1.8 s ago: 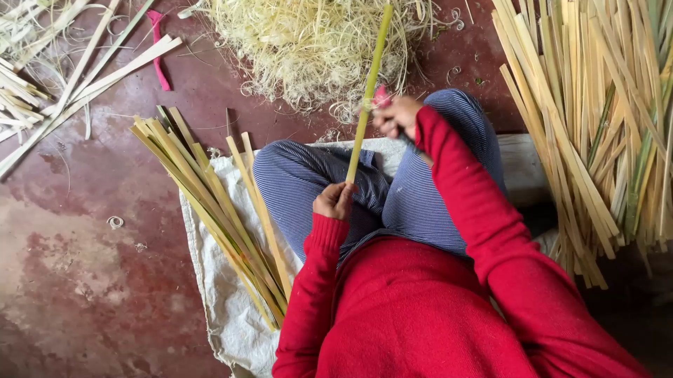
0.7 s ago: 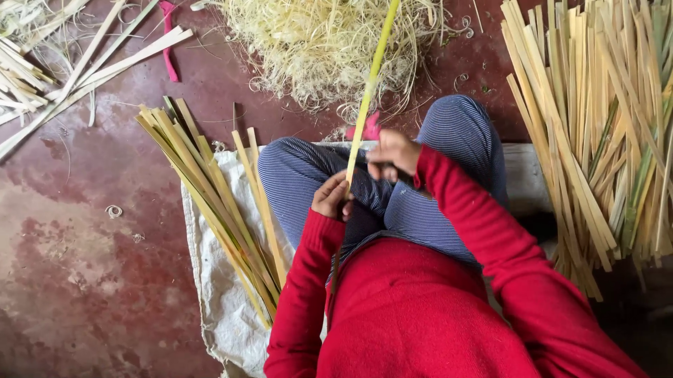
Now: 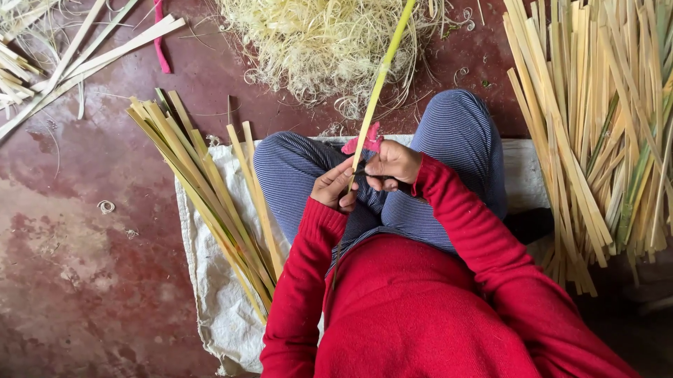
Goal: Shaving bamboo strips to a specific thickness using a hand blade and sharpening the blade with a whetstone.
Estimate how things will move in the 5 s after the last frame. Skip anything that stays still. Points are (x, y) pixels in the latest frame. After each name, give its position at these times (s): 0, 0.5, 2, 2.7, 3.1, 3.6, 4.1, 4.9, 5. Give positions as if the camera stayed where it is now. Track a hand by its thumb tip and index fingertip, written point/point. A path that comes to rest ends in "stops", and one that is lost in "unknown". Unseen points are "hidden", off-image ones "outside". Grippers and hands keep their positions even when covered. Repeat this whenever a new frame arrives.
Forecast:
long yellow-green bamboo strip: (361, 143) (368, 150) (349, 129) (357, 164) (347, 144) (348, 155) (347, 166) (354, 180) (351, 199)
dark-handled hand blade: (383, 178) (415, 146) (380, 168) (424, 107) (375, 183) (393, 147) (399, 158) (415, 127) (430, 111)
left hand: (348, 171)/(351, 156) (351, 178)/(354, 164) (343, 160)/(342, 158) (340, 208)/(342, 210) (337, 180)/(336, 177) (338, 190)/(339, 190) (341, 186)/(340, 189) (343, 206)/(346, 217) (340, 223)/(341, 235)
right hand: (369, 168)/(370, 179) (393, 114)/(381, 113) (349, 151)/(354, 152) (398, 73)/(406, 72) (342, 167)/(346, 166) (359, 124)/(358, 121) (365, 133)/(369, 125) (382, 105)/(383, 100) (403, 84)/(410, 78)

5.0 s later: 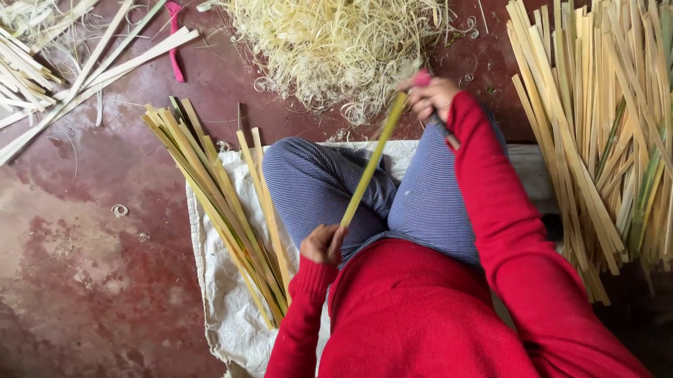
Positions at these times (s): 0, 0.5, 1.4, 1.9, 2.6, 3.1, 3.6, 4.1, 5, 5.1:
long yellow-green bamboo strip: (354, 203) (347, 166) (340, 172) (360, 180) (372, 152) (370, 155) (363, 131) (329, 84) (335, 125) (343, 135)
dark-handled hand blade: (434, 118) (384, 181) (416, 144) (427, 129) (402, 164) (399, 164) (442, 129) (434, 120) (418, 139) (413, 147)
left hand: (343, 226)/(344, 239) (344, 177)/(345, 182) (336, 193)/(342, 196) (352, 199)/(357, 204) (368, 180)/(361, 169) (359, 163)/(360, 168) (224, 201)/(236, 203) (395, 143)/(364, 97) (330, 135)/(332, 128) (341, 144)/(342, 135)
right hand: (407, 91)/(415, 85) (352, 164)/(355, 161) (393, 109)/(400, 105) (404, 96)/(407, 94) (373, 128)/(380, 125) (371, 132)/(383, 133) (445, 81)/(457, 88) (457, 69)/(454, 64) (401, 107)/(402, 113) (390, 115)/(391, 124)

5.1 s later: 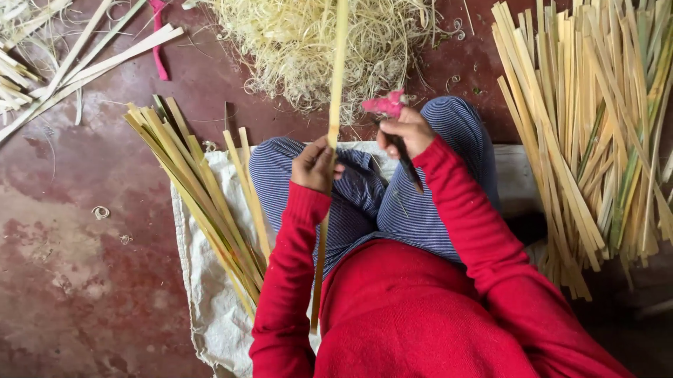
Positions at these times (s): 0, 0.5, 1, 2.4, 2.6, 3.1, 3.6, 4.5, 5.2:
long yellow-green bamboo strip: (332, 139) (359, 141) (369, 175) (352, 145) (350, 145) (347, 167) (332, 160) (344, 142) (350, 170)
dark-handled hand blade: (402, 150) (387, 164) (438, 113) (386, 171) (385, 168) (403, 138) (403, 150) (378, 169) (404, 134)
left hand: (331, 147)/(332, 139) (350, 155)/(353, 143) (353, 198)/(360, 188) (358, 159)/(350, 158) (355, 157)/(351, 160) (351, 180)/(348, 185) (335, 169)/(343, 177) (346, 157)/(346, 174) (349, 185)/(353, 203)
right hand: (378, 119)/(380, 128) (365, 148)/(357, 153) (425, 69)/(412, 61) (356, 152)/(358, 155) (357, 150)/(360, 153) (376, 111)/(378, 112) (373, 111)/(378, 122) (347, 148)/(346, 144) (374, 108)/(379, 106)

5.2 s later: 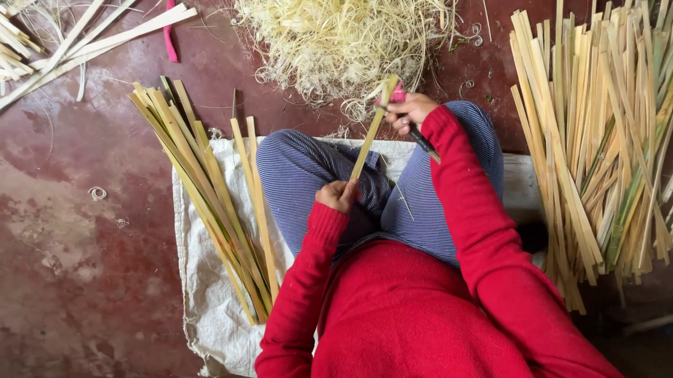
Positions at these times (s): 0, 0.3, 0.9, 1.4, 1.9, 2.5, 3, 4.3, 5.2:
long yellow-green bamboo strip: (359, 166) (342, 169) (352, 143) (361, 152) (343, 176) (348, 158) (348, 167) (330, 148) (372, 132)
dark-handled hand blade: (414, 133) (424, 124) (387, 172) (406, 144) (445, 113) (394, 155) (400, 136) (452, 87) (403, 164)
left hand: (357, 181)/(359, 199) (341, 189)/(345, 189) (353, 157)/(355, 159) (359, 168)/(361, 172) (340, 195)/(346, 199) (347, 172)/(353, 178) (347, 184)/(353, 191) (328, 162)/(332, 154) (371, 144)/(371, 154)
right hand: (386, 105)/(391, 103) (404, 88)/(404, 89) (358, 154)/(355, 150) (384, 114)/(383, 113) (429, 75)/(435, 75) (368, 131)/(366, 128) (374, 115)/(370, 111) (436, 10)/(435, 14) (376, 141)/(380, 142)

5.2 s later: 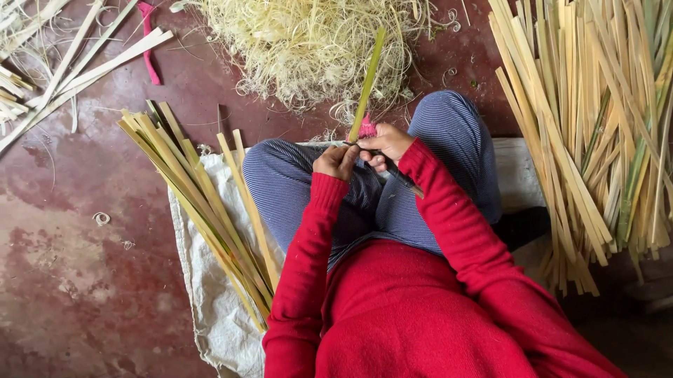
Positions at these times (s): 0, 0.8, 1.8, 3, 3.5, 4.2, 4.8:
long yellow-green bamboo strip: (354, 134) (359, 149) (346, 145) (346, 153) (330, 201) (353, 126) (348, 158)
dark-handled hand blade: (388, 164) (397, 156) (382, 170) (387, 168) (414, 111) (386, 145) (392, 144)
left hand: (355, 147)/(356, 156) (358, 159)/(362, 169) (345, 157)/(348, 171) (341, 163)/(353, 179) (326, 219)/(336, 229) (351, 136)/(352, 138) (343, 177)/(344, 178)
right hand: (359, 143)/(364, 144) (370, 129)/(372, 128) (350, 152)/(348, 147) (355, 145)/(360, 149) (406, 78)/(404, 78) (355, 117)/(355, 116) (364, 121)/(366, 122)

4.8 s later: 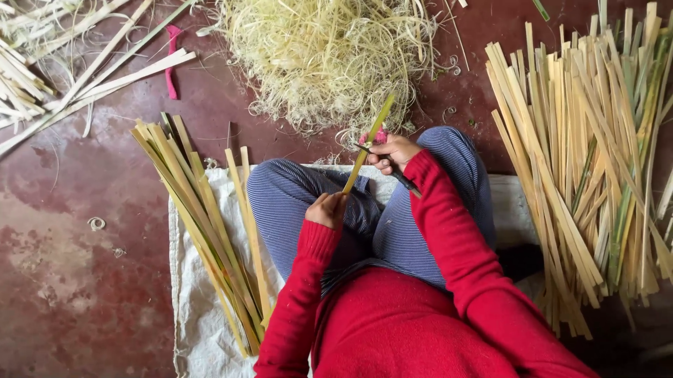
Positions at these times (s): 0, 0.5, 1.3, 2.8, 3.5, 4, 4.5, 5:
long yellow-green bamboo strip: (351, 181) (317, 195) (339, 195) (332, 191) (350, 182) (349, 173) (354, 179) (351, 185)
dark-handled hand blade: (393, 170) (410, 155) (406, 160) (409, 161) (401, 161) (399, 179) (394, 175) (393, 178)
left hand: (346, 198)/(346, 200) (317, 209)/(315, 213) (333, 208)/(335, 209) (328, 206)/(326, 203) (347, 194)/(351, 200) (347, 186)/(350, 187) (352, 192)/(352, 194) (347, 198)/(348, 200)
right hand: (368, 147)/(370, 148) (398, 112)/(393, 116) (381, 130)/(388, 132) (392, 116)/(401, 125) (378, 134)/(385, 136) (373, 147)/(376, 148) (367, 150)/(368, 150) (365, 155)/(363, 149)

